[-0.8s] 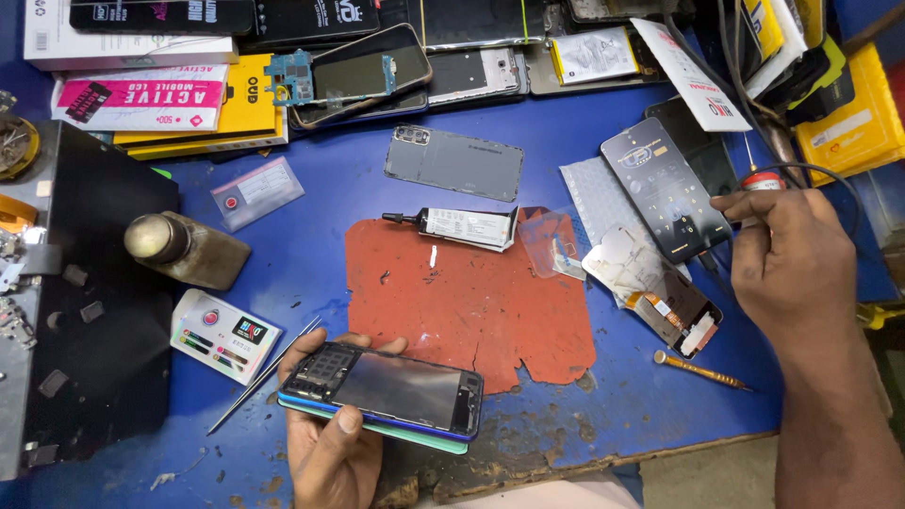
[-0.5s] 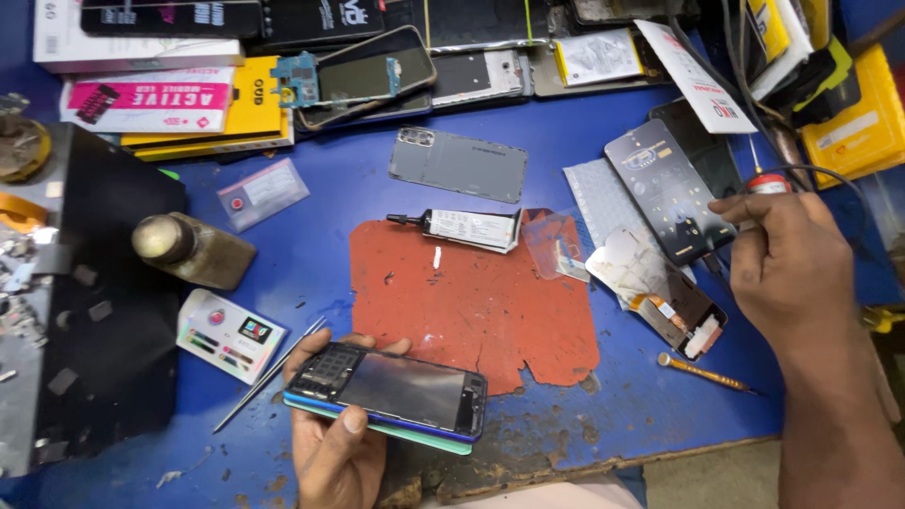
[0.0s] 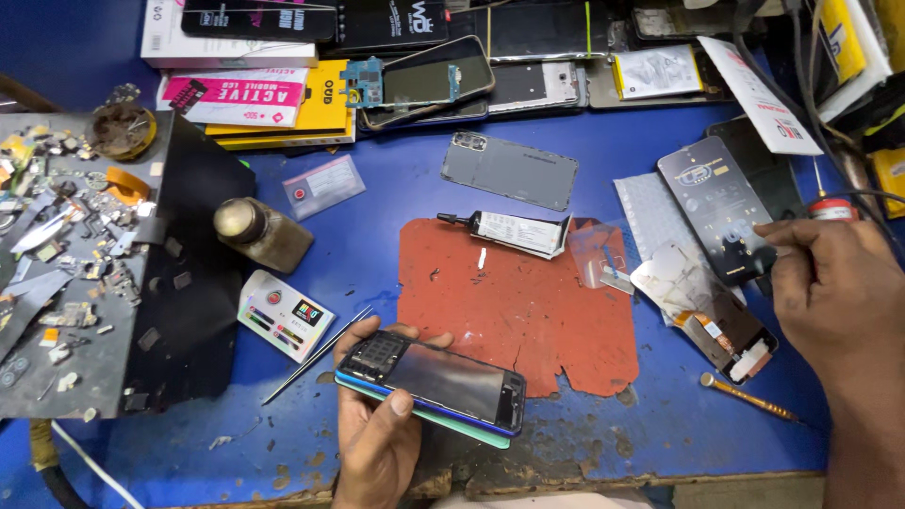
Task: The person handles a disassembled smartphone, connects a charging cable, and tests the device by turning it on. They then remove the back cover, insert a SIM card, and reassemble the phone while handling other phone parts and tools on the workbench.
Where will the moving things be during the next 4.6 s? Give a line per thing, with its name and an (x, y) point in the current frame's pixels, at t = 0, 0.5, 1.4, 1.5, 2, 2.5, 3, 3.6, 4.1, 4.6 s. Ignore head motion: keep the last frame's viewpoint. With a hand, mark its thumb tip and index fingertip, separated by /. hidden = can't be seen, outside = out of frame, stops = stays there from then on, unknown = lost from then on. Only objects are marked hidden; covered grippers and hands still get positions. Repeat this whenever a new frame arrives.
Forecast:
disassembled blue smartphone stacked with mint-green cover: (430, 386) (431, 385) (443, 391) (452, 398) (426, 407) (434, 398) stops
left hand: (403, 393)/(372, 320) (409, 391)/(378, 319) (431, 407)/(383, 328) (446, 415)/(391, 333) (421, 426)/(365, 345) (428, 419)/(374, 337) stops
right hand: (791, 239)/(784, 241) (763, 257)/(747, 246) (628, 387)/(629, 356) (564, 446)/(555, 399) (749, 279)/(732, 262) (747, 264)/(738, 248) (778, 240)/(778, 222) (753, 225)/(748, 191) (794, 237)/(790, 225) (755, 222)/(743, 202)

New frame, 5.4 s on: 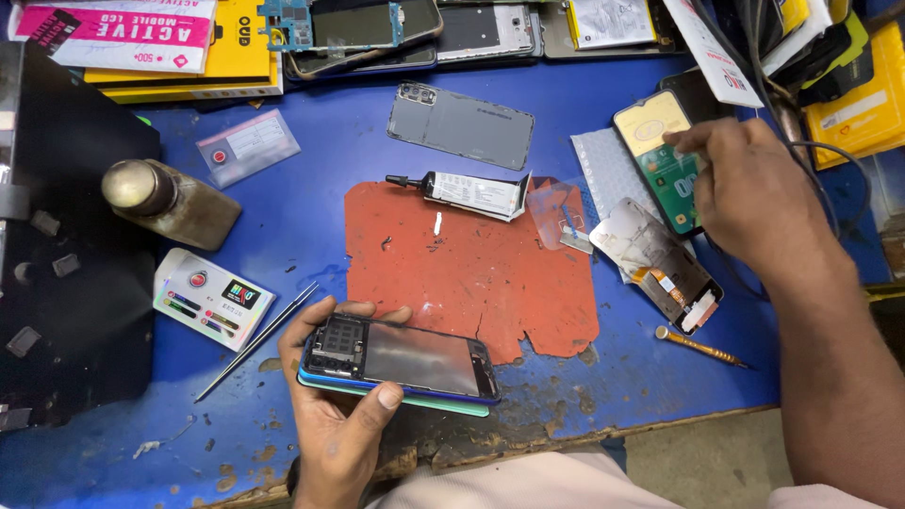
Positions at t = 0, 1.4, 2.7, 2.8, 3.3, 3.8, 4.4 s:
disassembled blue smartphone stacked with mint-green cover: (399, 363) (400, 355) (400, 360) (401, 360) (401, 366) (404, 376) (381, 367)
left hand: (396, 383)/(331, 302) (398, 374)/(333, 295) (397, 381)/(331, 301) (398, 380)/(333, 299) (399, 386)/(331, 305) (401, 384)/(326, 310) (396, 388)/(309, 307)
right hand: (707, 163)/(693, 142) (726, 181)/(718, 173) (726, 186)/(716, 179) (712, 194)/(700, 189) (712, 218)/(718, 208) (470, 451)/(457, 368) (458, 394)/(443, 369)

